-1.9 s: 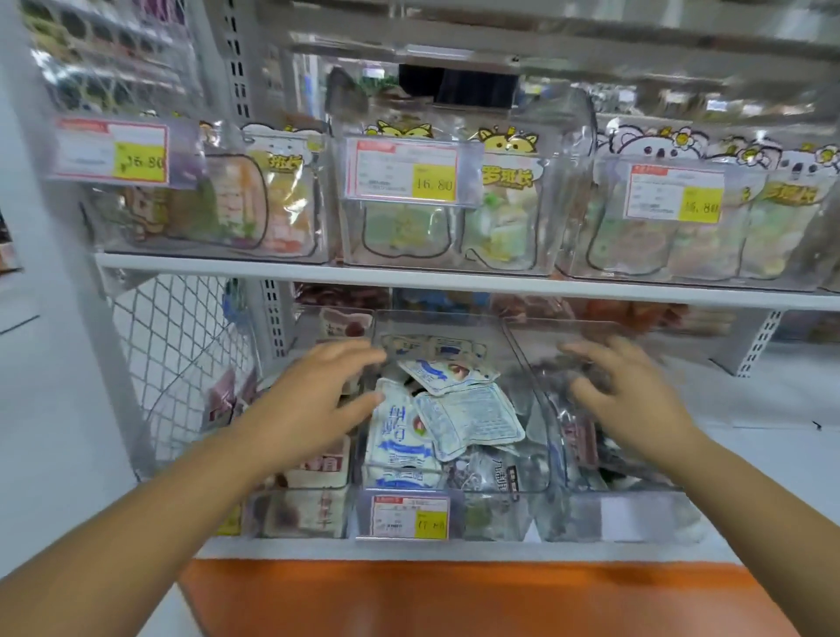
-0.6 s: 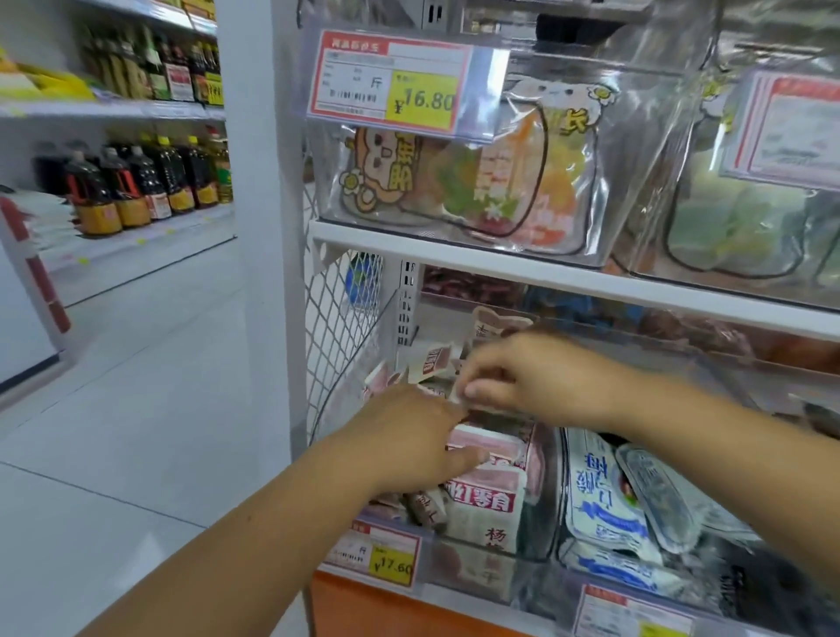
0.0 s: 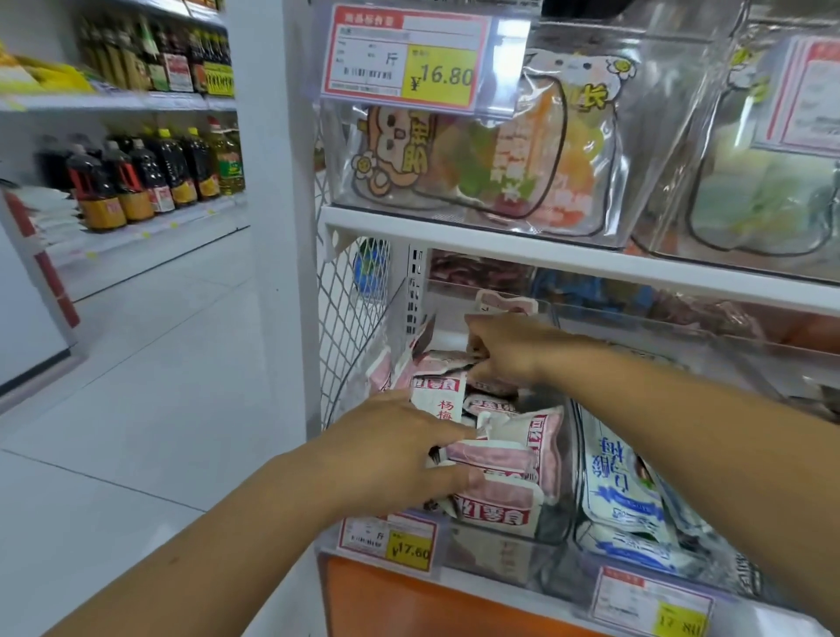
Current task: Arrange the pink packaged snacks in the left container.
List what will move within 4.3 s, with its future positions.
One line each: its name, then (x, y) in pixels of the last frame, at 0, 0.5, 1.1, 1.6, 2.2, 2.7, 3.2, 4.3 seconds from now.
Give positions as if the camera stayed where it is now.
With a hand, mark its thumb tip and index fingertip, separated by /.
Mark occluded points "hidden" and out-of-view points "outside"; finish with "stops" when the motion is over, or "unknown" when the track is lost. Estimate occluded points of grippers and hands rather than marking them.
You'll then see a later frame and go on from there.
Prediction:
white and blue snack packet: hidden hidden (400, 424) (642, 380) (676, 400) stops
left hand: (485, 469)/(490, 421) (425, 455)/(448, 393) (354, 484)/(360, 462) (497, 453)/(518, 380) (353, 494)/(361, 474) (353, 495)/(359, 481) (453, 498)/(459, 404) (507, 501)/(486, 438)
right hand: (466, 376)/(470, 347) (396, 389)/(373, 378) (391, 432)/(434, 433) (729, 361)/(718, 366) (375, 446)/(350, 399) (444, 357)/(434, 348) (481, 458)/(437, 419) (467, 464)/(448, 408)

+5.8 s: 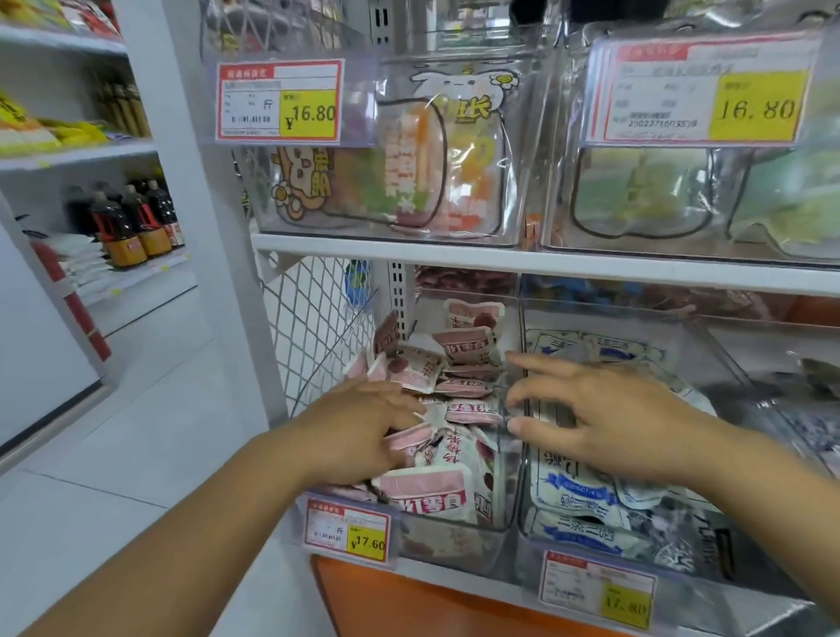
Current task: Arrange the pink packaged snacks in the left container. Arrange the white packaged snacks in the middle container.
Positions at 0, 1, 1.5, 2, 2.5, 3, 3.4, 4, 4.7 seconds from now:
white and blue snack packet: (669, 384) (593, 385) hidden hidden hidden hidden hidden hidden hidden
clear dark snack packet with green corner: (702, 541) (702, 541) (702, 541) (685, 505) outside outside outside outside hidden
clear dark snack packet with green corner: hidden hidden hidden hidden hidden hidden hidden (667, 528) (800, 427)
left hand: (421, 455)/(435, 419) (583, 443)/(608, 389) (607, 493)/(616, 421) (645, 501)/(662, 400) (691, 495)/(693, 417) (693, 541)/(698, 482) (648, 457)/(643, 416) (628, 497)/(670, 423) (654, 487)/(668, 405)
right hand: (512, 428)/(491, 404) (660, 521)/(630, 387) (664, 499)/(703, 489) (682, 507)/(713, 468) outside (774, 513)/(743, 494) (684, 545)/(632, 442) (690, 535)/(614, 485) (819, 414)/(831, 406)

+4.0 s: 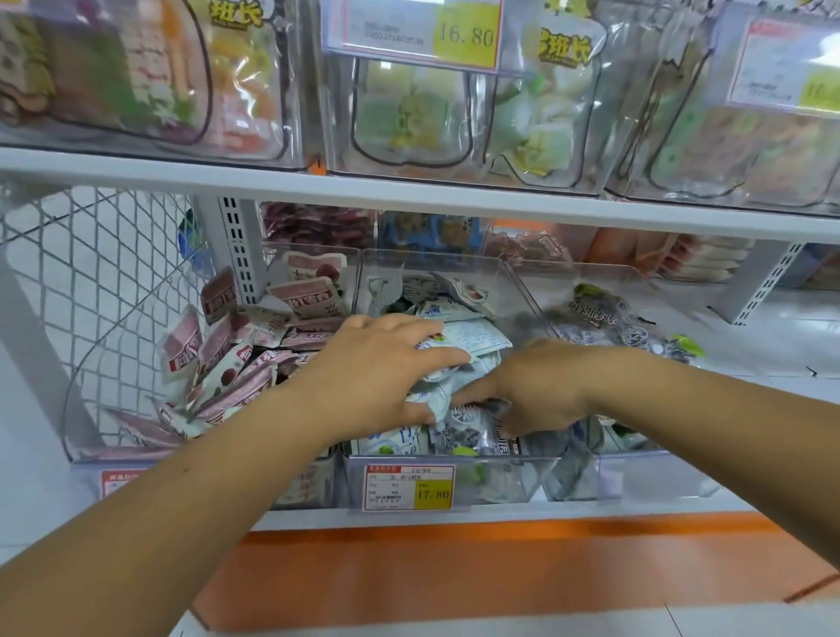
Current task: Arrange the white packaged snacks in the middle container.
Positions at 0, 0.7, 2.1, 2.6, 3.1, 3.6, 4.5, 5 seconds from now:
clear dark snack packet with green corner: (472, 428) (537, 325) (610, 335) stops
pink and white snack packet: hidden hidden hidden hidden (388, 359) (283, 299) (246, 353) (246, 353)
left hand: (443, 409)/(474, 343) (457, 395)/(471, 327) (365, 396)/(369, 311) (369, 397)/(372, 315) (380, 374)/(378, 304) (246, 277)/(245, 238) (450, 422)/(449, 339) (515, 450)/(527, 377)
right hand: (489, 430)/(438, 404) (558, 316)/(564, 308) (393, 434)/(365, 402) (378, 420)/(364, 384) (384, 349)/(389, 339) (400, 332)/(390, 299) (446, 350)/(450, 332) (528, 380)/(498, 344)

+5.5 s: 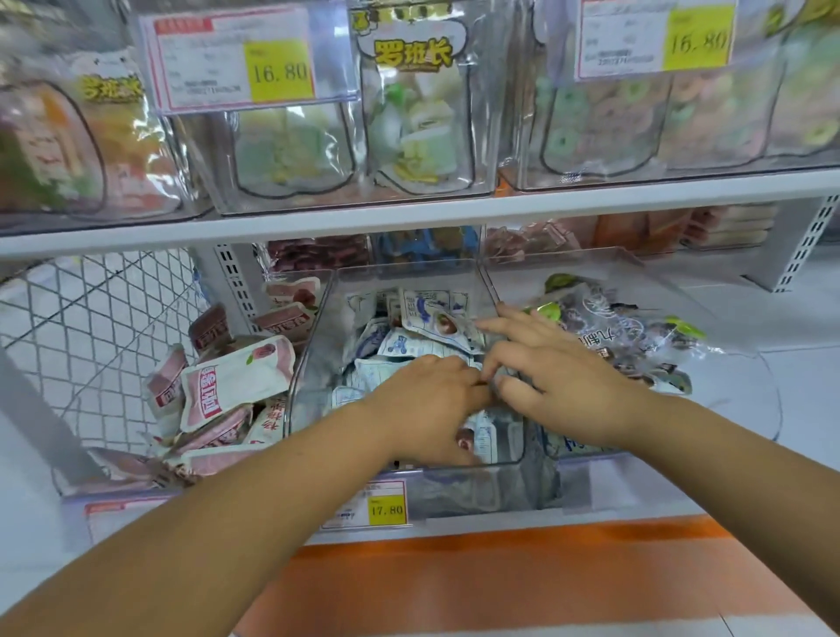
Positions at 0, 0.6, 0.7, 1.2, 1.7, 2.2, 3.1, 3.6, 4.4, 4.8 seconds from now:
white and blue snack packet: hidden hidden hidden hidden hidden hidden (361, 411) (415, 410) (390, 417) (390, 417)
left hand: (483, 451)/(500, 398) (460, 457)/(467, 393) (473, 458)/(497, 389) (452, 421)/(445, 402) (468, 403)/(466, 378) (308, 351)/(331, 326) (310, 391)/(324, 329) (314, 389)/(326, 331) (321, 391)/(330, 325) (401, 357)/(404, 337)
right hand: (492, 372)/(480, 377) (502, 374)/(488, 382) (502, 375)/(488, 383) (496, 374)/(490, 384) (502, 378)/(494, 386) (349, 319)/(346, 321) (360, 407)/(355, 381) (430, 373)/(416, 346) (376, 336)/(380, 315) (409, 356)/(422, 289)

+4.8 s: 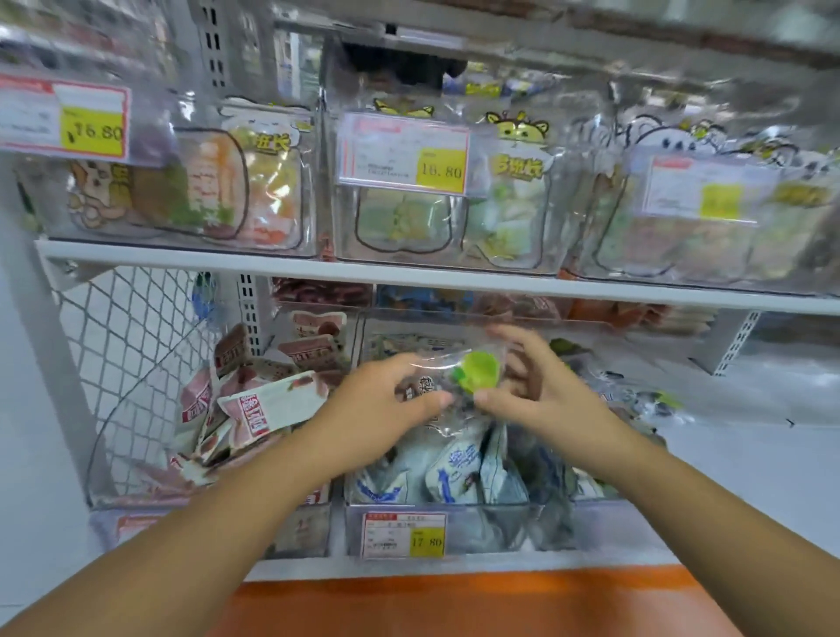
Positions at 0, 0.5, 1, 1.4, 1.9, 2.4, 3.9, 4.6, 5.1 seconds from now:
clear dark snack packet with green corner: (453, 381) (570, 386) (570, 386) (570, 386) (570, 386) (570, 386) (570, 386) (571, 395) (587, 384)
pink and white snack packet: hidden (576, 447) (576, 447) (576, 447) (576, 447) (576, 447) (576, 447) (576, 447) (590, 418)
white and blue snack packet: (413, 460) (413, 460) (405, 449) (438, 459) (434, 443) (444, 418) (470, 397) hidden hidden
left hand: (451, 397)/(452, 379) (438, 404)/(440, 356) (369, 427)/(376, 365) (364, 427)/(375, 373) (361, 430)/(376, 376) (366, 430)/(373, 365) (477, 409)/(473, 355) (579, 446)/(560, 389) (594, 461)/(568, 378)
right hand: (469, 397)/(474, 340) (594, 384)/(611, 377) (384, 443)/(367, 403) (448, 479)/(406, 408) (423, 440)/(411, 391) (434, 419)/(425, 382) (568, 357)/(551, 350) (607, 452)/(578, 449) (604, 402)/(600, 403)

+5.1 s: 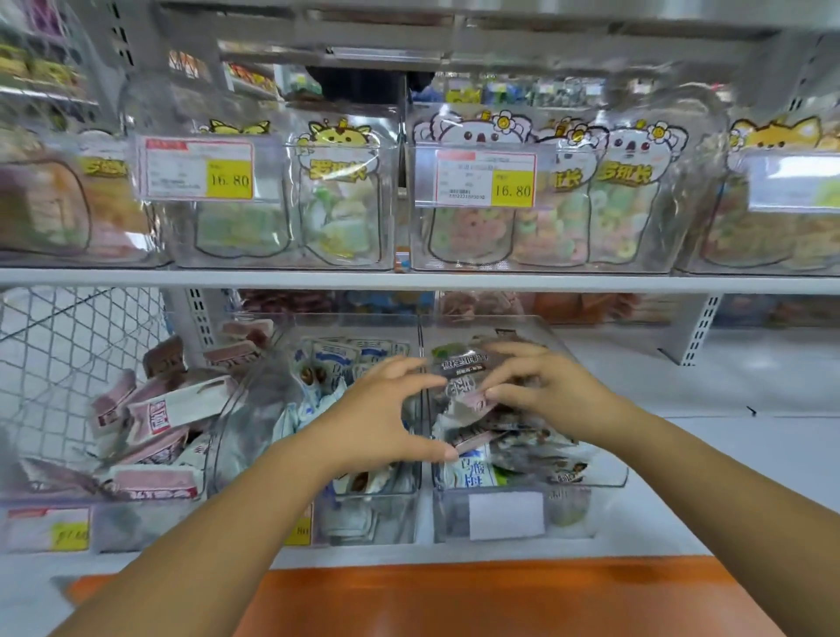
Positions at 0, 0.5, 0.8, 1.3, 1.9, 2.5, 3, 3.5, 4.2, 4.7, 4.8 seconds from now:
pink and white snack packet: (470, 410) (378, 396) (158, 365) (184, 393) stops
pink and white snack packet: hidden hidden hidden hidden (462, 438) (482, 391) (432, 370) (164, 366) (224, 394) stops
left hand: (458, 451)/(454, 371) (386, 403)/(380, 366) (193, 362)/(175, 347) (364, 377)/(362, 337) (454, 448)/(457, 389) (465, 427)/(448, 354) (420, 402)/(407, 355) (168, 348)/(145, 330) (448, 450)/(452, 392) (445, 457)/(448, 389) (444, 454)/(445, 389)
right hand: (483, 393)/(476, 395) (401, 352)/(393, 348) (380, 385)/(370, 330) (479, 421)/(455, 425) (487, 452)/(492, 451) (489, 352)/(484, 358) (446, 307)/(444, 325) (425, 354)/(412, 340) (477, 455)/(459, 451) (452, 472)/(429, 421) (448, 461)/(444, 430)

